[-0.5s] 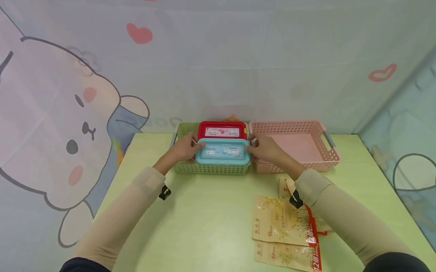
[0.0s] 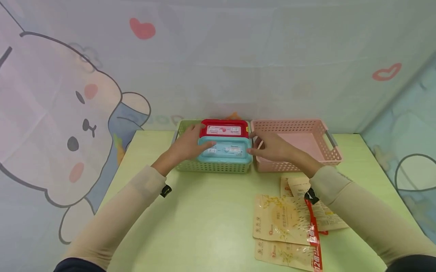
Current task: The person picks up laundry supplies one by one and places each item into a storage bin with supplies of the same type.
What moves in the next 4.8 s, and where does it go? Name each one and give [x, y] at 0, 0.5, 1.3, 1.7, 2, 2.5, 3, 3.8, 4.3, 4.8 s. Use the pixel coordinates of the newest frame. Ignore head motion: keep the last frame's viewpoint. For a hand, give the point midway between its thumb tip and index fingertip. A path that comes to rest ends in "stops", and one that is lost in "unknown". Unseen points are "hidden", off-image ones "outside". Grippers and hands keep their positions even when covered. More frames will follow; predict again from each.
yellow laundry pouch with red stripe: [285, 220] [285, 220] [285, 220] [285, 220] [285, 220] [285, 220] [285, 221] [285, 221] [285, 220] [279, 210]
left hand: [209, 135] [226, 143] [240, 176] [243, 186] [246, 195] [251, 210] [254, 211] [258, 214] [260, 219] [255, 207]
right hand: [245, 145] [246, 150] [252, 164] [254, 175] [254, 175] [258, 191] [261, 194] [264, 192] [269, 189] [266, 180]

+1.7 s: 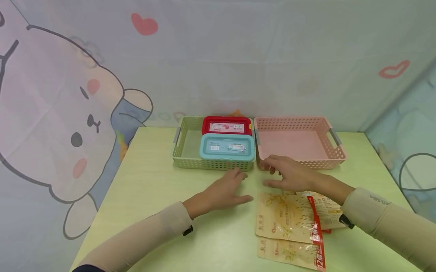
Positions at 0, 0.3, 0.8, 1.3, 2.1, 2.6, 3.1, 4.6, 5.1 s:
yellow laundry pouch with red stripe: [287, 218] [287, 218] [287, 218] [287, 219] [288, 219] [287, 218] [281, 208] [264, 184] [266, 177]
left hand: [246, 184] [249, 193] [253, 208] [256, 209] [261, 212] [262, 217] [258, 206] [240, 170] [242, 165]
right hand: [257, 173] [257, 173] [260, 189] [264, 192] [267, 190] [272, 187] [269, 178] [269, 162] [273, 157]

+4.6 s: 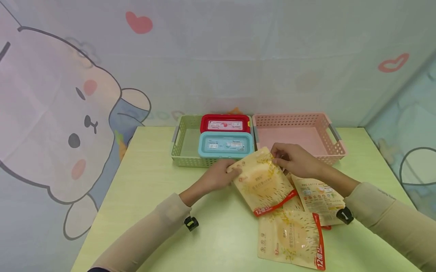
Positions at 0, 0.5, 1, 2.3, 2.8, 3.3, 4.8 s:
yellow laundry pouch with red stripe: [263, 181] [265, 175] [264, 164] [262, 134] [273, 118] [279, 107] [284, 117]
left hand: [239, 168] [241, 163] [244, 163] [239, 144] [247, 128] [251, 118] [261, 127]
right hand: [268, 160] [272, 154] [276, 145] [279, 133] [290, 121] [295, 111] [298, 118]

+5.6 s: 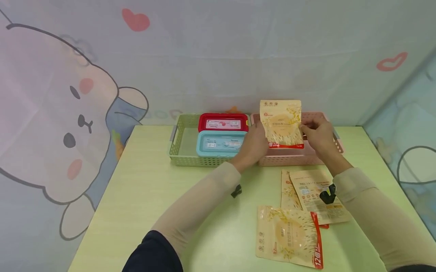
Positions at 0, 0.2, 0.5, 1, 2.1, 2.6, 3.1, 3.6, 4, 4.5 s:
yellow laundry pouch with red stripe: [281, 125] [280, 126] [279, 128] [280, 129] [281, 134] [280, 138] [280, 137] [278, 140] stops
left hand: [259, 131] [259, 133] [261, 134] [266, 136] [270, 138] [268, 142] [269, 142] [268, 145] stops
right hand: [293, 125] [291, 126] [290, 128] [290, 130] [288, 138] [287, 141] [285, 142] stops

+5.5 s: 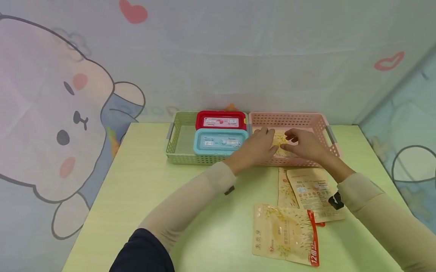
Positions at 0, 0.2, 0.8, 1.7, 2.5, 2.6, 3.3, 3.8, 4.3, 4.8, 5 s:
yellow laundry pouch with red stripe: [285, 234] [285, 234] [285, 234] [285, 234] [285, 234] [285, 234] [285, 234] [284, 234] [279, 230] [268, 222] [266, 220]
left hand: [270, 140] [270, 145] [268, 150] [262, 178] [259, 192] [259, 193] [259, 202] [259, 204] [257, 200] [251, 190] [250, 189]
right hand: [277, 140] [276, 141] [274, 149] [269, 166] [263, 183] [262, 185] [268, 201] [280, 205] [282, 205] [281, 202] [281, 200]

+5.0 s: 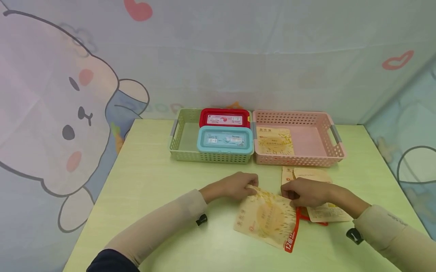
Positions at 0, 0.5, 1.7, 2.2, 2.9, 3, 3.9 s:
yellow laundry pouch with red stripe: [268, 218] [265, 209] [267, 181] [268, 166] [267, 150] [268, 147] [276, 126]
left hand: [253, 187] [250, 179] [251, 154] [253, 141] [248, 135] [248, 137] [246, 126]
right hand: [284, 198] [281, 192] [283, 167] [285, 156] [285, 147] [287, 145] [298, 131]

